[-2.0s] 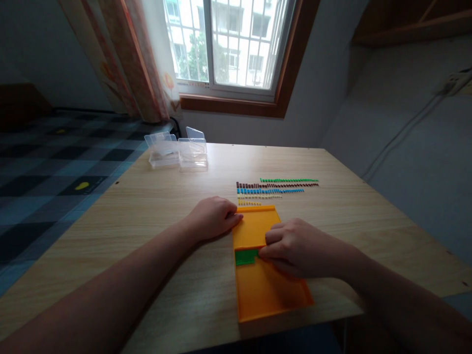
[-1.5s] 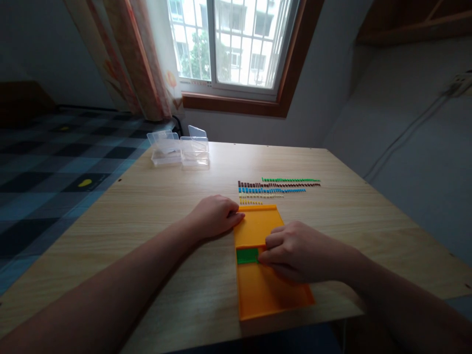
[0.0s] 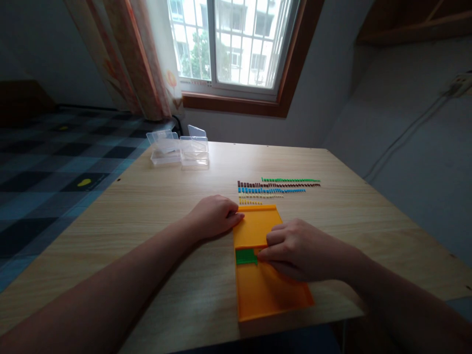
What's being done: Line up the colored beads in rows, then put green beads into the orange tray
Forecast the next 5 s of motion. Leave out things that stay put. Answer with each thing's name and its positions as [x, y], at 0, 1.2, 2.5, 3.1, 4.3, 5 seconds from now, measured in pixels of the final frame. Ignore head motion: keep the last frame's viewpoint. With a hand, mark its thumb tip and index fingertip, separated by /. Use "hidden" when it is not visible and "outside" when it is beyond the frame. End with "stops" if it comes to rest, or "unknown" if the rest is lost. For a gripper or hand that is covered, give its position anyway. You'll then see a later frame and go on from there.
long green bead: [256, 260] [257, 258] [258, 271] [259, 271] [253, 260] hidden

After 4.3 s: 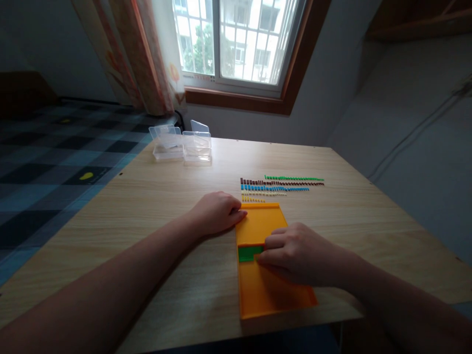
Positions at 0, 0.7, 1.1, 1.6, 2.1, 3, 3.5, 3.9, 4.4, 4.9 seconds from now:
green bead: [265, 177] [265, 177] [265, 177] [265, 177] [265, 177] [264, 176] [256, 172] [262, 203] [273, 273] [267, 270]
left hand: [244, 214]/[230, 220] [244, 214]/[231, 220] [244, 214]/[231, 220] [242, 199]/[226, 213] [230, 181]/[215, 196] [232, 181]/[218, 198] [232, 182]/[218, 197] [232, 182]/[216, 197] [233, 184]/[216, 197] [236, 187]/[219, 200]
right hand: [265, 262]/[266, 266] [267, 257]/[268, 262] [274, 252]/[273, 255] [296, 196]/[323, 214] [279, 169]/[277, 170] [264, 174]/[266, 174] [257, 171]/[259, 174] [271, 270]/[275, 271] [284, 270]/[285, 275] [280, 274]/[275, 279]

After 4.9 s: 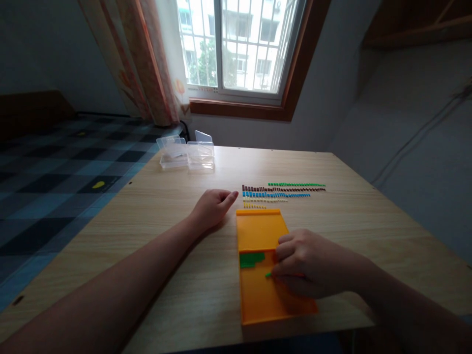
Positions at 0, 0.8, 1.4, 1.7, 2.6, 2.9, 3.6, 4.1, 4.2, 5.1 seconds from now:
green bead: [268, 275] [260, 264] hidden hidden hidden hidden hidden hidden hidden hidden
green bead: hidden hidden hidden [269, 183] [269, 183] [267, 183] [279, 209] [277, 273] [278, 274] [264, 259]
right hand: [281, 280]/[277, 285] [273, 272]/[264, 274] [277, 257]/[266, 258] [292, 218]/[282, 219] [269, 180]/[268, 179] [269, 184]/[267, 181] [283, 209]/[280, 211] [286, 272]/[277, 272] [291, 276]/[281, 276] [276, 263]/[267, 263]

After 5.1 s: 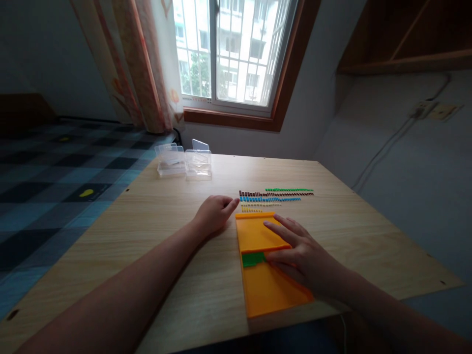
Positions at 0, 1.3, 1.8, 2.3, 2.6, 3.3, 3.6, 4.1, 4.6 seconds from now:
left hand: [240, 200]/[227, 215] [240, 201]/[227, 215] [237, 198]/[221, 210] [234, 198]/[220, 209] [233, 198]/[219, 210] [237, 199]/[223, 213] stops
right hand: [275, 261]/[267, 262] [291, 227]/[280, 228] [328, 117]/[323, 109] [293, 167]/[290, 167] [280, 184]/[276, 184] [277, 190]/[275, 189] stops

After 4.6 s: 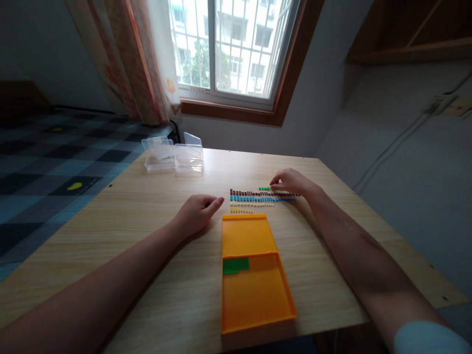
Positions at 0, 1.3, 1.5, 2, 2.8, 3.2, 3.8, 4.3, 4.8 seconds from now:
green bead: [271, 187] [247, 293] [246, 292] [246, 290] [245, 286] [243, 280] [242, 275] hidden hidden
right hand: [272, 188]/[270, 187] [253, 292]/[261, 298] [251, 292]/[263, 302] [249, 291]/[254, 298] [253, 289]/[261, 291] [251, 285]/[254, 288] [253, 280]/[251, 282] [275, 212]/[269, 212] [278, 186]/[276, 185]

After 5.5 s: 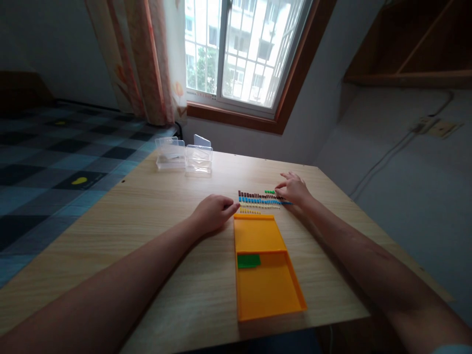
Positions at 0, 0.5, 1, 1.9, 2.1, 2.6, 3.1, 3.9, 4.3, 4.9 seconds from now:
green bead: [276, 192] [275, 192] [275, 248] [264, 272] [263, 272] [259, 268] [258, 268] hidden hidden hidden
left hand: [239, 205]/[223, 216] [239, 205]/[223, 216] [240, 206]/[223, 217] [240, 207]/[223, 218] [240, 207]/[223, 218] [241, 208]/[224, 218] [240, 208]/[223, 218] [242, 217]/[226, 225] [244, 231]/[229, 234] [245, 238]/[230, 237]
right hand: [277, 191]/[275, 190] [274, 190]/[274, 190] [277, 249]/[275, 252] [272, 275]/[267, 282] [271, 275]/[265, 282] [270, 272]/[262, 278] [268, 274]/[260, 280] [275, 272]/[269, 277] [269, 276]/[262, 279] [269, 275]/[262, 279]

